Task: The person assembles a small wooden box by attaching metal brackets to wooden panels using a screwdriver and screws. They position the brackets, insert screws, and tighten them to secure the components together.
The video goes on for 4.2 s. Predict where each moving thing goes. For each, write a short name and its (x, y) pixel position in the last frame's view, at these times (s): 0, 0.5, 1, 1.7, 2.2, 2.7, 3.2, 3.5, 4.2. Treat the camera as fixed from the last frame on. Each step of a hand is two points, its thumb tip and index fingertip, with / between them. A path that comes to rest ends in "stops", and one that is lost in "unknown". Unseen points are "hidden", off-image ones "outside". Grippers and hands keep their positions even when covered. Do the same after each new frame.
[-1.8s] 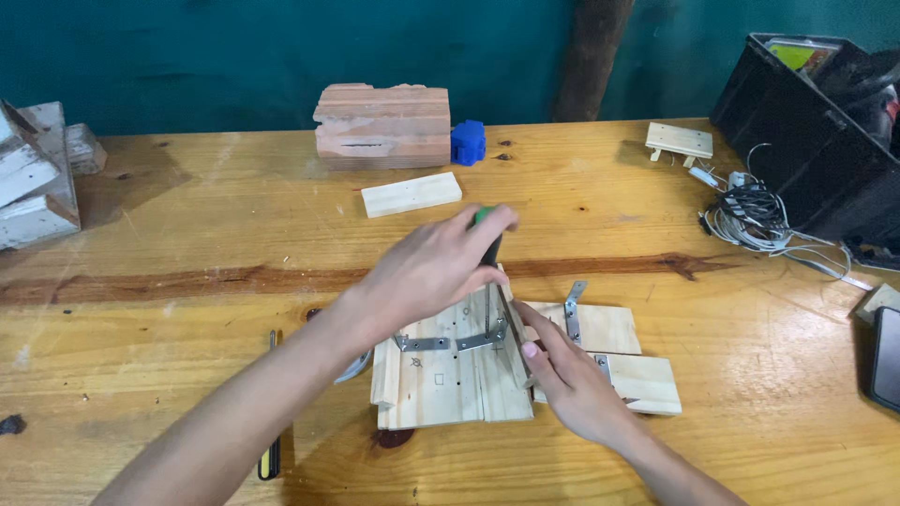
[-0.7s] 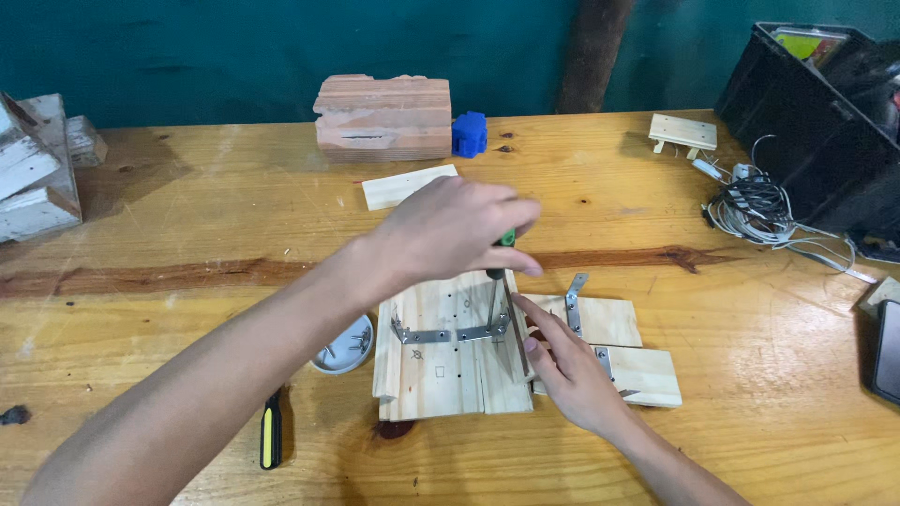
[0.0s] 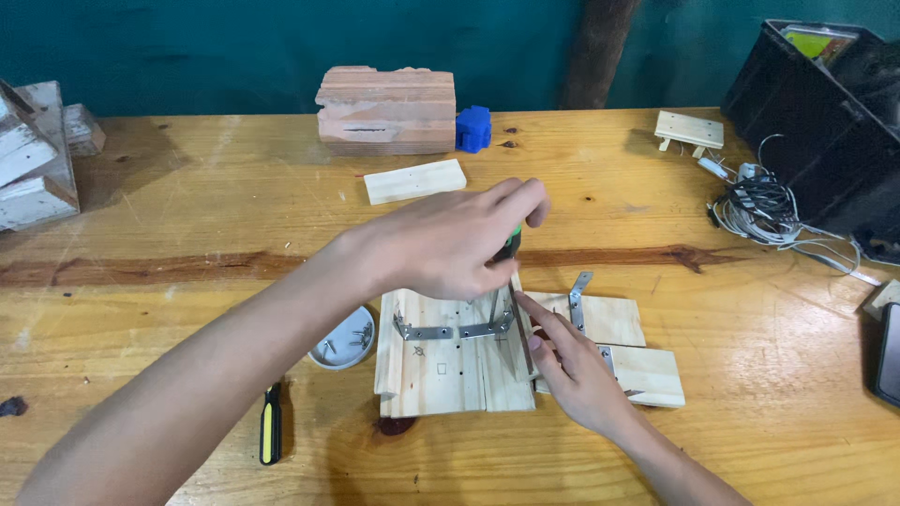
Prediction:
left hand: (514, 261)/(527, 230) (534, 271)/(493, 222) (527, 262)/(515, 210) (506, 267)/(506, 242) (479, 250)/(524, 238) (536, 271)/(512, 219) (518, 242)/(495, 204) (527, 279)/(508, 225) (543, 269)/(541, 226)

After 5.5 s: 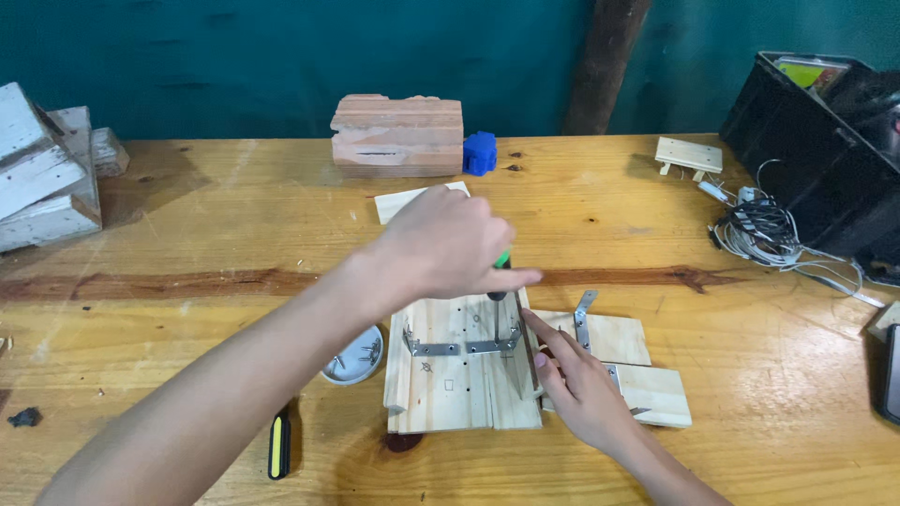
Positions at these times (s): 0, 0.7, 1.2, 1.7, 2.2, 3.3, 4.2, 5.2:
green and black screwdriver: (498, 291) (497, 287) (507, 287) (509, 287) (514, 280) (509, 291) (409, 286) (282, 262)
left hand: (540, 280)/(466, 269) (550, 272)/(474, 256) (548, 285)/(528, 241) (538, 287)/(545, 228) (491, 261)/(530, 251) (523, 299)/(514, 262) (404, 276)/(375, 275) (241, 258)/(245, 270)
right hand: (541, 353)/(525, 313) (539, 354)/(526, 311) (539, 355)/(525, 314) (540, 355)/(526, 314) (540, 354)/(527, 312) (541, 356)/(527, 315) (507, 345)/(512, 330) (384, 328)/(386, 321)

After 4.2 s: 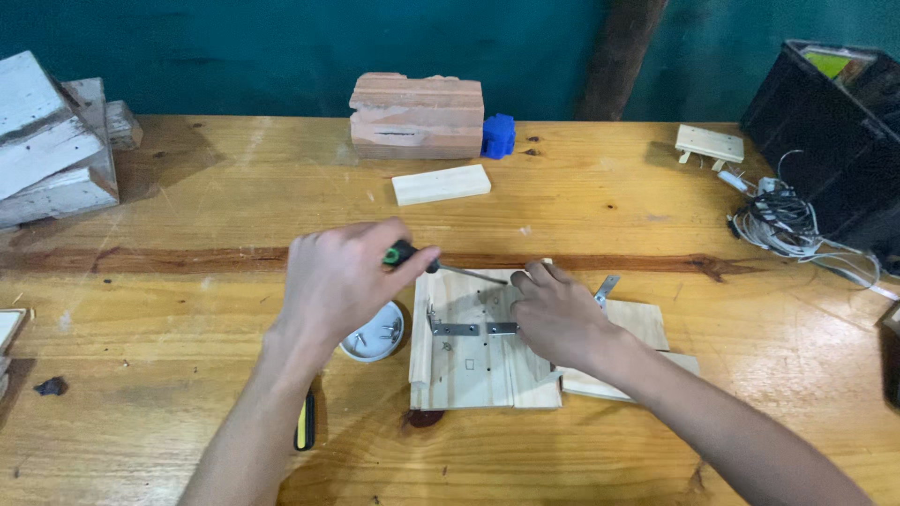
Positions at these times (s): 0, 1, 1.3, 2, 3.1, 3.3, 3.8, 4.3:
green and black screwdriver: (436, 266) (306, 239) (315, 244) (402, 267) (399, 262) (396, 281) (431, 271) (463, 264)
X-marked wooden panel with bracket: (547, 316) (537, 317) (537, 317) (545, 323) (505, 292) stops
left hand: (432, 255)/(402, 254) (266, 234)/(269, 246) (279, 238)/(278, 248) (359, 268)/(372, 271) (351, 264)/(370, 267) (359, 273)/(364, 269) (454, 276)/(442, 254) (480, 263)/(475, 245)
right hand: (523, 329)/(527, 314) (407, 307)/(408, 301) (386, 312)/(381, 297) (570, 329)/(544, 322) (505, 314)/(510, 295) (501, 321)/(511, 295) (463, 315)/(454, 269) (465, 291)/(455, 289)

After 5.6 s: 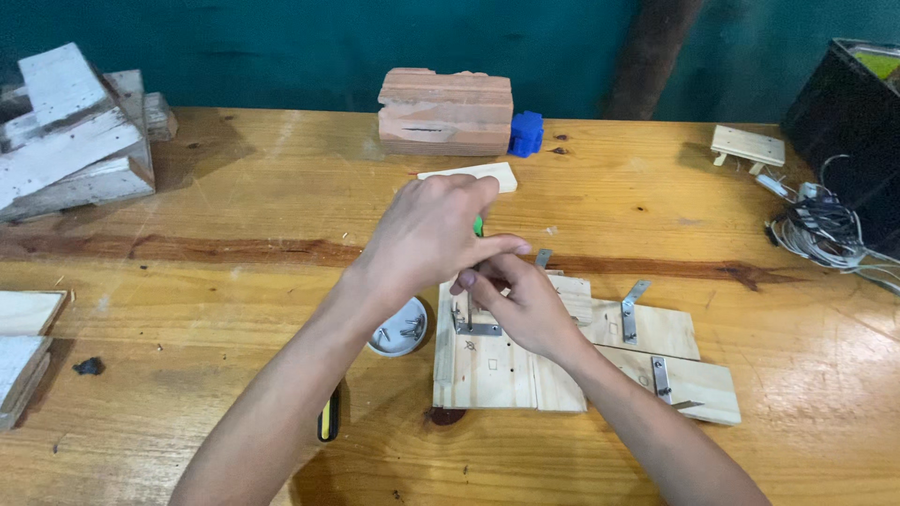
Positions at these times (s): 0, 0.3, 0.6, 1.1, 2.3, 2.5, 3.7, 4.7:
green and black screwdriver: (475, 250) (488, 266) (487, 272) (488, 260) (485, 264) (479, 267) (470, 267) (487, 266)
left hand: (520, 248)/(478, 221) (536, 253)/(506, 229) (491, 260)/(525, 241) (512, 261)/(497, 239) (476, 266)/(492, 249) (478, 263)/(474, 244) (488, 269)/(472, 242) (525, 251)/(498, 216)
right hand: (457, 274)/(464, 284) (476, 279)/(465, 287) (478, 278)/(479, 292) (463, 267)/(478, 259) (467, 280)/(467, 292) (462, 279)/(471, 294) (457, 286)/(466, 254) (471, 276)/(471, 259)

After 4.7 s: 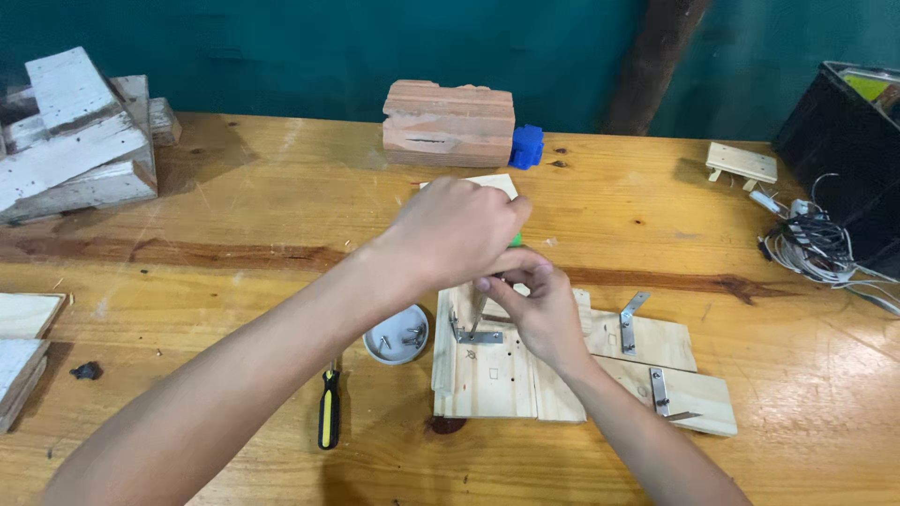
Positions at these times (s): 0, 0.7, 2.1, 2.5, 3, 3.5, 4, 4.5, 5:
green and black screwdriver: (492, 273) (480, 289) (484, 272) (484, 282) (489, 283) (490, 282) stops
left hand: (531, 258)/(505, 224) (524, 253)/(487, 241) (491, 267)/(492, 240) (517, 274)/(486, 241) (515, 286)/(500, 245) (515, 276)/(521, 251) (518, 278)/(490, 240) (508, 282)/(513, 240) (485, 261)/(507, 248)
right hand: (475, 283)/(476, 266) (466, 286)/(478, 275) (492, 289)/(511, 266) (453, 396)/(440, 380) (462, 402)/(434, 380) (459, 401)/(434, 380) (464, 401)/(432, 380) stops

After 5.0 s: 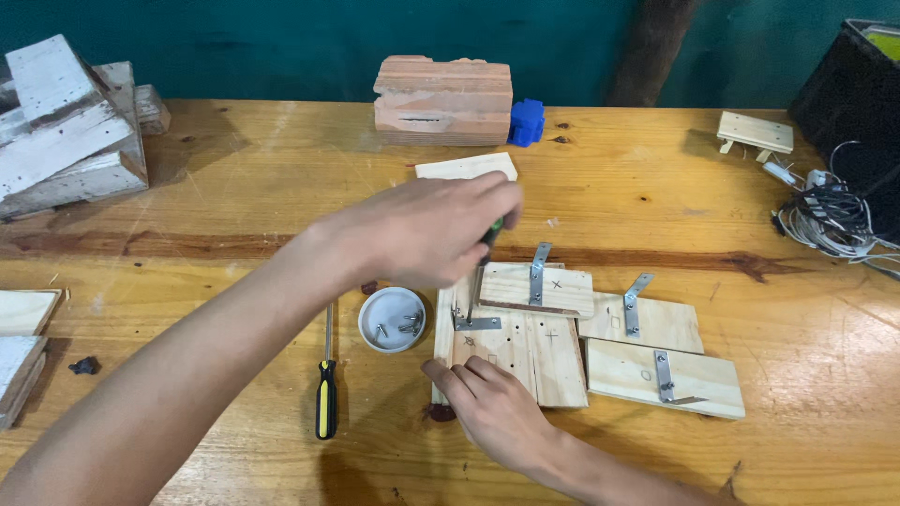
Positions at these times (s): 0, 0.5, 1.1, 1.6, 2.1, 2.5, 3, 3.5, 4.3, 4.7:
green and black screwdriver: (481, 260) (467, 259) (470, 257) (476, 258) (480, 261) (478, 257) (480, 262) (473, 266) (471, 262) (413, 248)
left hand: (477, 245)/(500, 230) (489, 252)/(474, 219) (505, 264)/(498, 225) (473, 257)/(501, 229) (482, 255)/(502, 237) (478, 255)/(508, 228) (489, 260)/(495, 232) (523, 266)/(482, 213) (510, 256)/(483, 219) (416, 216)/(392, 210)
right hand: (468, 390)/(430, 365) (463, 388)/(431, 366) (461, 388)/(432, 366) (446, 388)/(432, 368) (445, 387)/(433, 367) (442, 385)/(435, 368) (437, 384)/(439, 368) (438, 375)/(440, 353) (450, 374)/(442, 351) (475, 378)/(456, 369)

